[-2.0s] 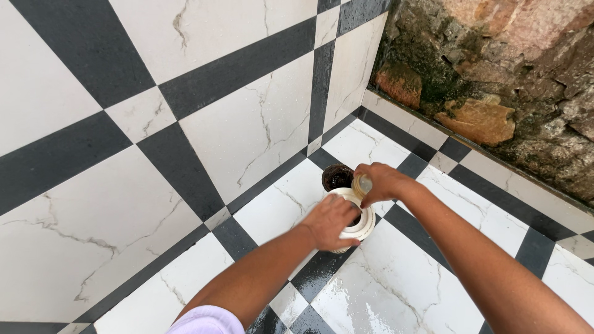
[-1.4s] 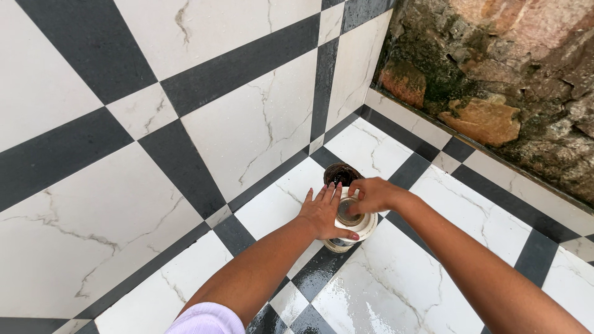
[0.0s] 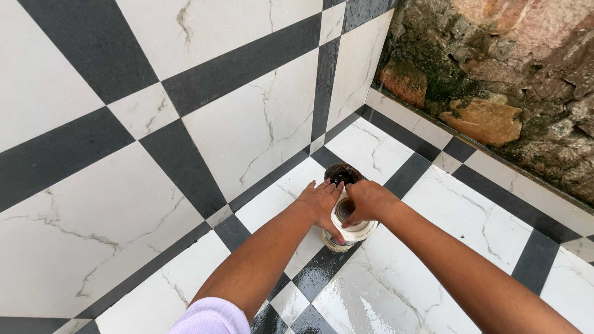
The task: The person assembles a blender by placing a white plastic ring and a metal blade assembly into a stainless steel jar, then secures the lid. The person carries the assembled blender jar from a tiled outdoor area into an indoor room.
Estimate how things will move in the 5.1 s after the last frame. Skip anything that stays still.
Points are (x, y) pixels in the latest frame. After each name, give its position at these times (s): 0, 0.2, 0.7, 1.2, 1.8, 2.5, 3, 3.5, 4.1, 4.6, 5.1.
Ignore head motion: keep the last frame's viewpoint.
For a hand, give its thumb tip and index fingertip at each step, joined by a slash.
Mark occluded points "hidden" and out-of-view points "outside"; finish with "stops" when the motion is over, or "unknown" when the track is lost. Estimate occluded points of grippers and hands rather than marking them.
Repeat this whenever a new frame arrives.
steel blender jar with white lid: (350, 223) (350, 223) (350, 223) (348, 223) (348, 222) (350, 216) (364, 191) (408, 104) outside hidden hidden
small round clear lid cap: (348, 212) (349, 211) (348, 211) (348, 211) (352, 214) (352, 208) (364, 181) (408, 89) outside hidden hidden
left hand: (337, 249)/(341, 184) (337, 249)/(340, 184) (338, 248)/(341, 184) (338, 249)/(341, 184) (342, 257)/(346, 185) (343, 247)/(347, 179) (350, 232)/(355, 149) (390, 174)/(390, 39) outside unknown
right hand: (346, 232)/(356, 201) (348, 233)/(352, 201) (339, 225)/(357, 198) (334, 223)/(364, 206) (361, 250)/(356, 183) (359, 249)/(359, 179) (377, 232)/(372, 145) (436, 163)/(420, 29) outside unknown

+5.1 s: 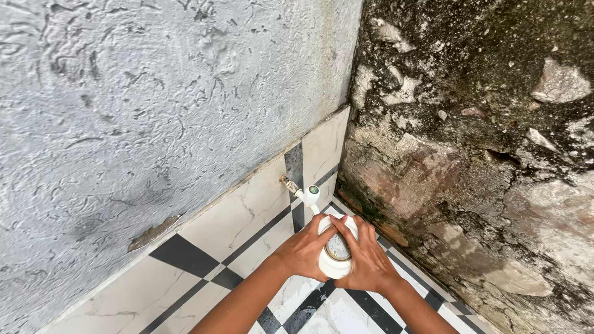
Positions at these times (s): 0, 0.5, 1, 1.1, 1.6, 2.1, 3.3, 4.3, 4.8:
steel blender jar with white lid: (336, 250) (332, 246) (332, 243) (330, 245) (330, 239) (331, 238) (353, 257) (351, 279) (371, 298)
small round clear lid cap: (339, 247) (336, 243) (335, 244) (335, 246) (334, 239) (335, 239) (357, 256) (359, 270) (382, 282)
left hand: (322, 282)/(340, 220) (326, 277)/(332, 215) (307, 224)/(313, 192) (317, 216)/(309, 186) (322, 200)/(313, 189) (323, 202)/(319, 193) (350, 300)/(344, 204) outside/(343, 227) outside/(366, 237)
right hand: (340, 284)/(333, 215) (334, 284)/(331, 208) (327, 282)/(334, 210) (327, 284)/(333, 212) (326, 273)/(334, 207) (327, 274)/(335, 209) (348, 312)/(355, 207) (333, 332)/(357, 235) outside/(384, 257)

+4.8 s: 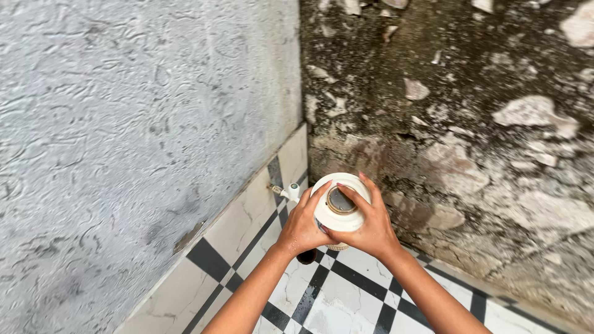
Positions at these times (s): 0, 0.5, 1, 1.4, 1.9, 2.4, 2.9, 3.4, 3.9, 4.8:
steel blender jar with white lid: (340, 209) (380, 225) (458, 261) (549, 318) outside outside outside hidden hidden hidden
small round clear lid cap: (343, 199) (385, 217) (466, 253) (558, 311) outside outside outside hidden hidden hidden
left hand: (341, 240)/(330, 180) (377, 260)/(374, 191) (449, 299)/(457, 222) outside/(549, 274) outside outside outside unknown
right hand: (330, 233)/(341, 187) (366, 251)/(381, 203) (435, 287)/(464, 237) outside/(566, 296) outside outside outside unknown

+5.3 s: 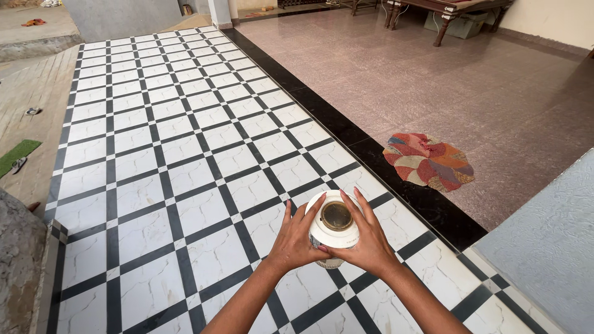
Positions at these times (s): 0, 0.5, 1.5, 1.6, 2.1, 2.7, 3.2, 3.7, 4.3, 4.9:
steel blender jar with white lid: (334, 225) (363, 205) (370, 163) (376, 160) (405, 153) (410, 139) (407, 120) (425, 113) (446, 101) (442, 84)
small round clear lid cap: (336, 216) (365, 197) (374, 156) (379, 153) (407, 147) (413, 133) (410, 115) (428, 108) (448, 96) (446, 80)
left hand: (336, 259)/(323, 195) (364, 237)/(352, 179) (366, 190)/(364, 142) (373, 186)/(368, 138) (403, 179)/(394, 133) (409, 164)/(399, 121) (403, 144)/(398, 104) (421, 135)/(417, 98) (441, 120)/(438, 85) (438, 103)/(437, 72)
right hand: (321, 253)/(342, 192) (352, 230)/(371, 175) (355, 179)/(383, 139) (360, 176)/(388, 136) (391, 168)/(416, 129) (399, 153)/(423, 117) (393, 131)/(419, 99) (412, 124)/(437, 93) (435, 112)/(458, 82) (431, 92)/(455, 68)

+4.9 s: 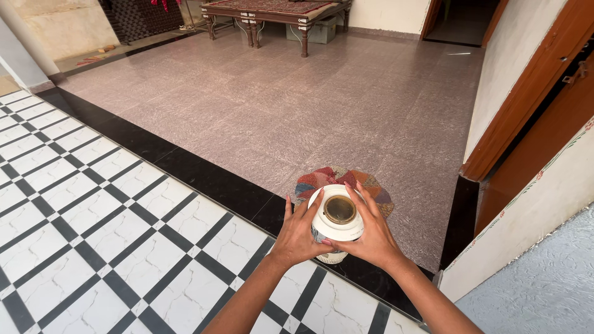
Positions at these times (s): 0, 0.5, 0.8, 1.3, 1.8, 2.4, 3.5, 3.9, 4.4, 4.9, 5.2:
steel blender jar with white lid: (337, 219) (343, 193) (360, 174) (372, 159) (358, 133) (350, 115) (379, 89) (384, 87) (384, 72) (381, 62) (388, 57)
small round clear lid cap: (340, 210) (346, 185) (362, 166) (373, 151) (360, 127) (352, 109) (381, 85) (386, 83) (386, 68) (384, 58) (390, 53)
left hand: (342, 252)/(320, 192) (342, 221)/(329, 168) (360, 201)/(346, 152) (371, 184)/(359, 138) (358, 154)/(348, 115) (348, 135)/(343, 99) (379, 107)/(372, 77) (383, 104)/(376, 75) (382, 88)/(378, 60) (379, 78)/(376, 52) (385, 73)/(383, 47)
right hand: (325, 247)/(346, 186) (330, 216)/(353, 163) (349, 195)/(369, 147) (362, 178)/(378, 131) (348, 148)/(366, 110) (340, 127)/(360, 93) (372, 100)/(388, 72) (377, 98)/(392, 70) (375, 81)/(392, 56) (373, 72)/(390, 45) (379, 66)/(396, 41)

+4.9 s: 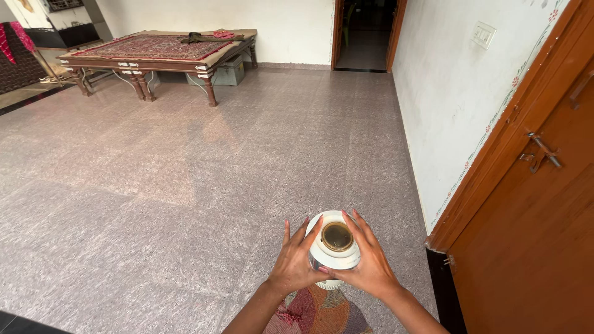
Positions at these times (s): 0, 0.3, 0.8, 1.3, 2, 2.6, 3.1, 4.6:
steel blender jar with white lid: (334, 245) (342, 226) (358, 196) (348, 182) (332, 160) (346, 136) (346, 127) (341, 90)
small round clear lid cap: (337, 236) (344, 218) (359, 189) (349, 175) (334, 154) (348, 132) (347, 122) (343, 87)
left hand: (338, 280)/(317, 217) (345, 258)/(326, 200) (363, 223)/(342, 174) (351, 208)/(334, 162) (333, 182)/(323, 142) (349, 156)/(336, 123) (347, 147)/(336, 114) (341, 107)/(335, 81)
right hand: (324, 277)/(343, 209) (331, 254)/(349, 192) (351, 221)/(365, 165) (341, 204)/(354, 154) (323, 178)/(338, 141) (341, 151)/(350, 119) (340, 140)/(348, 109) (336, 99)/(345, 76)

